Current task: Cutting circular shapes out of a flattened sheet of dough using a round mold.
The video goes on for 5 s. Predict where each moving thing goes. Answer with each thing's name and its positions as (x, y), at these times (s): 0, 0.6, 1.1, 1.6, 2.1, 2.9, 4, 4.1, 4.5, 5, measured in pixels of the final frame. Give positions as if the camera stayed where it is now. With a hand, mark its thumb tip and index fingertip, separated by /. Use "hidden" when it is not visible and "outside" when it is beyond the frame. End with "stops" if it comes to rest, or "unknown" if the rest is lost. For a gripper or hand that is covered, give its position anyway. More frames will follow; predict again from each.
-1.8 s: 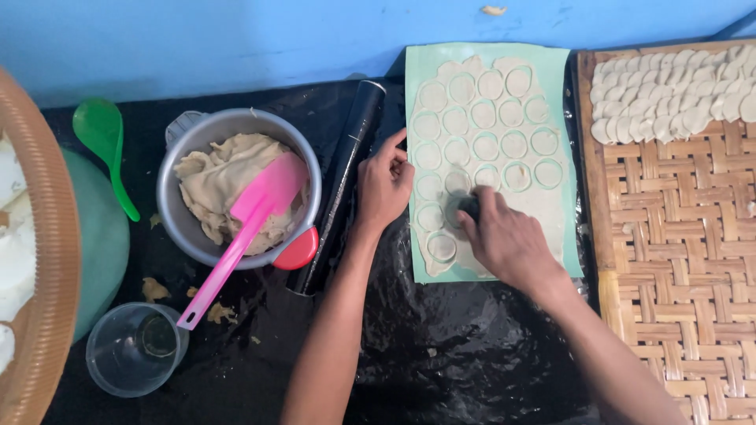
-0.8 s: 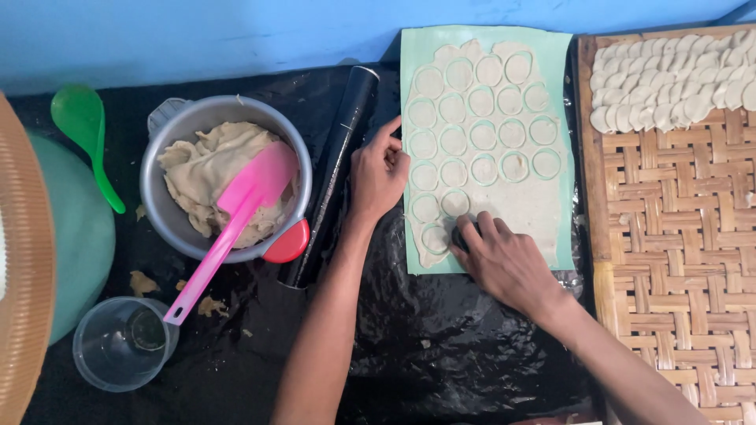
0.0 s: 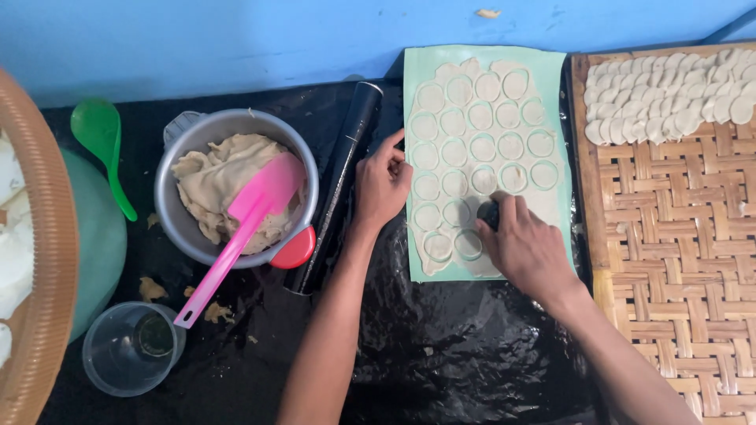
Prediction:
small dark round mold: (488, 214) (480, 212) (479, 210) (497, 245) (491, 242) (514, 210) (555, 215) (550, 215) (539, 211) (542, 207)
right hand: (477, 226)/(498, 205) (467, 223)/(490, 203) (469, 216)/(496, 203) (486, 256)/(510, 235) (481, 256)/(504, 237) (501, 220)/(528, 199) (544, 221)/(574, 202) (536, 224)/(563, 205) (532, 210)/(563, 209) (530, 216)/(558, 205)

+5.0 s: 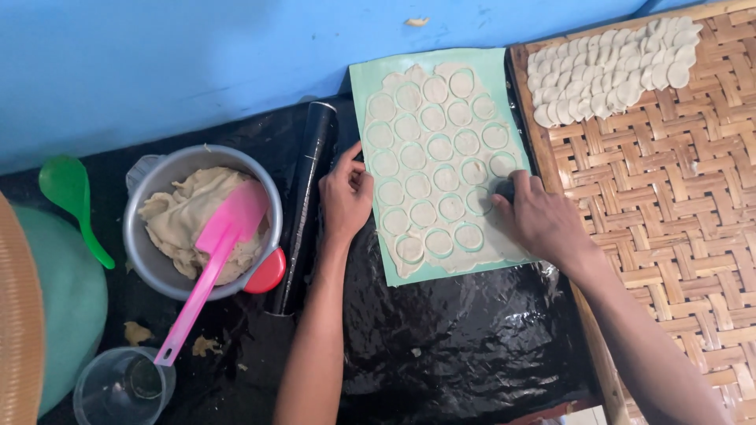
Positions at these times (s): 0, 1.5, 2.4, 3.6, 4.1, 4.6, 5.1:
small dark round mold: (504, 190) (527, 249) (536, 165) hidden (520, 127) stops
pink spatula: (220, 255) (220, 255) (220, 255) (298, 240) (461, 217) (462, 225) (455, 228)
green mat with flattened dough sheet: (445, 165) (445, 165) (445, 208) (444, 212) (460, 214) stops
left hand: (366, 172)/(363, 142) (368, 173)/(366, 143) (367, 216)/(367, 207) (352, 251)/(354, 221) (346, 184)/(380, 164) stops
right hand: (494, 200)/(520, 186) (518, 253)/(543, 233) (518, 167)/(537, 158) (326, 298)/(317, 264) (472, 244)/(474, 217) (473, 253)/(473, 227) (466, 251)/(468, 232)

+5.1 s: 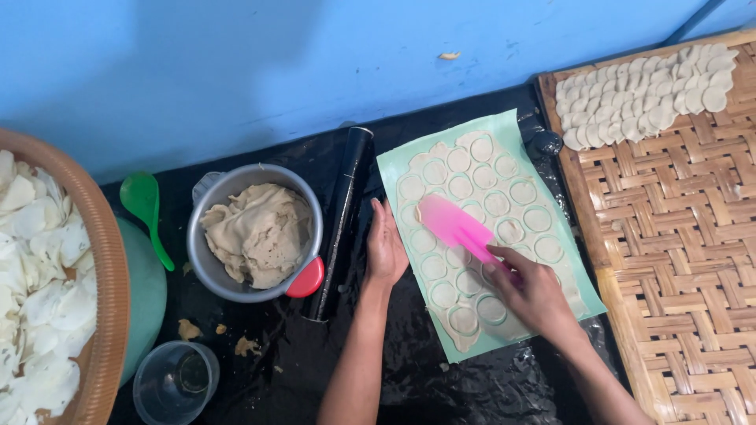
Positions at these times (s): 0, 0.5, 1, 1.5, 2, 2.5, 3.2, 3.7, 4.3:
pink spatula: (478, 246) (478, 247) (642, 224) (717, 181) (732, 193) (569, 233) (508, 227) (500, 228) (489, 229)
green mat with flattened dough sheet: (486, 233) (486, 235) (477, 248) (482, 261) (489, 265) (494, 253) stops
round dough piece: (413, 215) (423, 212) (625, 157) (705, 120) (674, 133) stops
round dough piece: (411, 188) (411, 188) (411, 188) (411, 188) (411, 188) (411, 188) (411, 188) (411, 188) (440, 185)
left hand: (371, 200)/(408, 180) (382, 203)/(409, 189) (381, 209)/(405, 198) (391, 214)/(415, 207) (405, 201)/(427, 197) (394, 187)/(426, 183) (383, 184)/(424, 177) stops
right hand: (489, 268)/(492, 250) (498, 272)/(487, 259) (650, 243)/(652, 233) (722, 200)/(726, 194) (734, 209)/(749, 199) (582, 262)/(589, 237) (515, 250)/(518, 227) (509, 249)/(513, 229) (509, 251)/(498, 239)

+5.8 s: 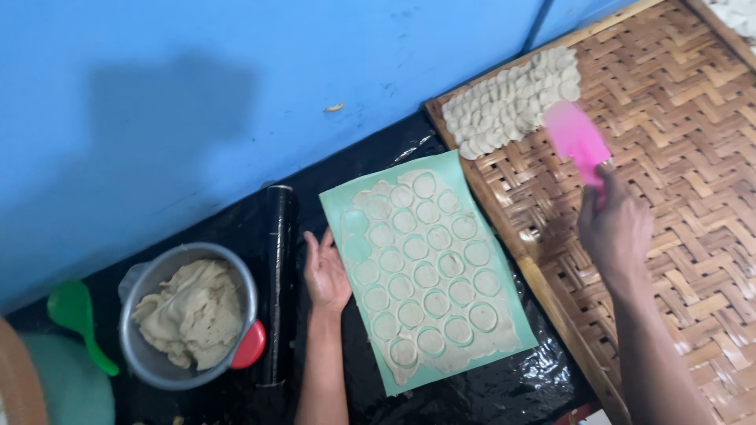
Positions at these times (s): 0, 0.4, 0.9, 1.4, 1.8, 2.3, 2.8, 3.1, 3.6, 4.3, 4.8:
pink spatula: (592, 164) (452, 236) (442, 237) (436, 238) (477, 211) (608, 140) (619, 148) (586, 163) (468, 224) (462, 223) (457, 226)
round dough piece: (378, 208) (378, 208) (378, 208) (378, 209) (425, 175) (583, 90) (567, 102) hidden hidden hidden hidden
right hand: (589, 189)/(595, 174) (463, 257)/(464, 235) (453, 256)/(452, 235) (450, 252)/(449, 236) (489, 234)/(483, 222) (609, 160)/(619, 150) (615, 164)/(627, 150) (586, 187)/(593, 172) (474, 247)/(475, 224) (474, 244)/(473, 224) (475, 248)/(468, 233)

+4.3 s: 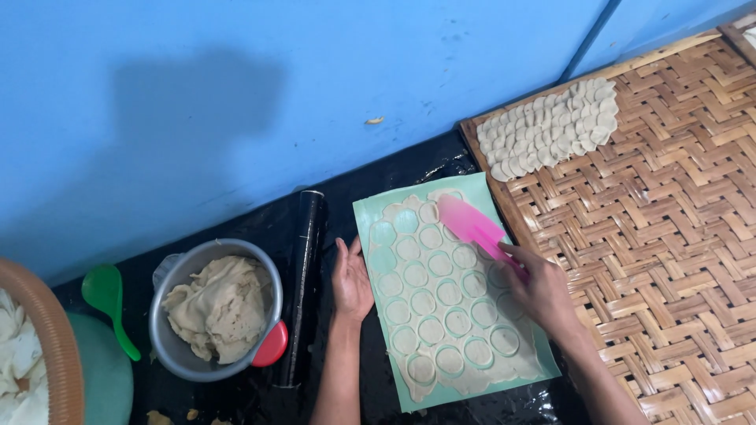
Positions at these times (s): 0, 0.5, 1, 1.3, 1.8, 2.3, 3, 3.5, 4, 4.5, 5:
pink spatula: (491, 243) (486, 246) (524, 235) (618, 200) (654, 179) (600, 209) (519, 241) (512, 239) (541, 219) (561, 224) (538, 235)
round dough piece: (429, 213) (429, 213) (474, 189) (591, 143) (622, 128) (609, 131) stops
round dough piece: (455, 202) (455, 202) (455, 202) (455, 202) (455, 202) (455, 202) (455, 202) (455, 202) (502, 169) (508, 175) (503, 176)
right hand: (502, 266)/(503, 246) (503, 270)/(496, 254) (544, 257)/(530, 244) (620, 224)/(621, 208) (651, 197)/(661, 189) (603, 231)/(610, 213) (525, 259)/(529, 239) (519, 258)/(523, 243) (546, 242)/(544, 230) (566, 242)/(571, 230) (549, 256)/(555, 235)

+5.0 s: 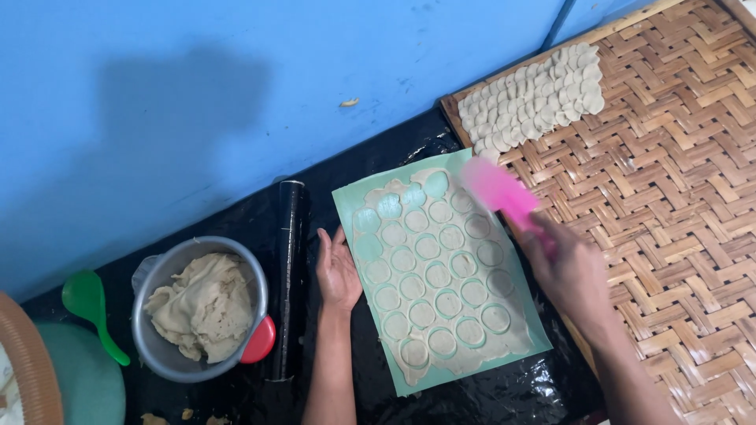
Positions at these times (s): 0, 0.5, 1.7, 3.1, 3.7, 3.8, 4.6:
pink spatula: (522, 214) (510, 238) (516, 223) (515, 218) (487, 241) (486, 240) (477, 237)
round dough piece: (441, 211) (441, 211) (459, 192) (492, 154) stops
right hand: (533, 234)/(539, 213) (518, 258)/(520, 236) (533, 244)/(526, 231) (525, 238)/(530, 218) (495, 260)/(496, 239) stops

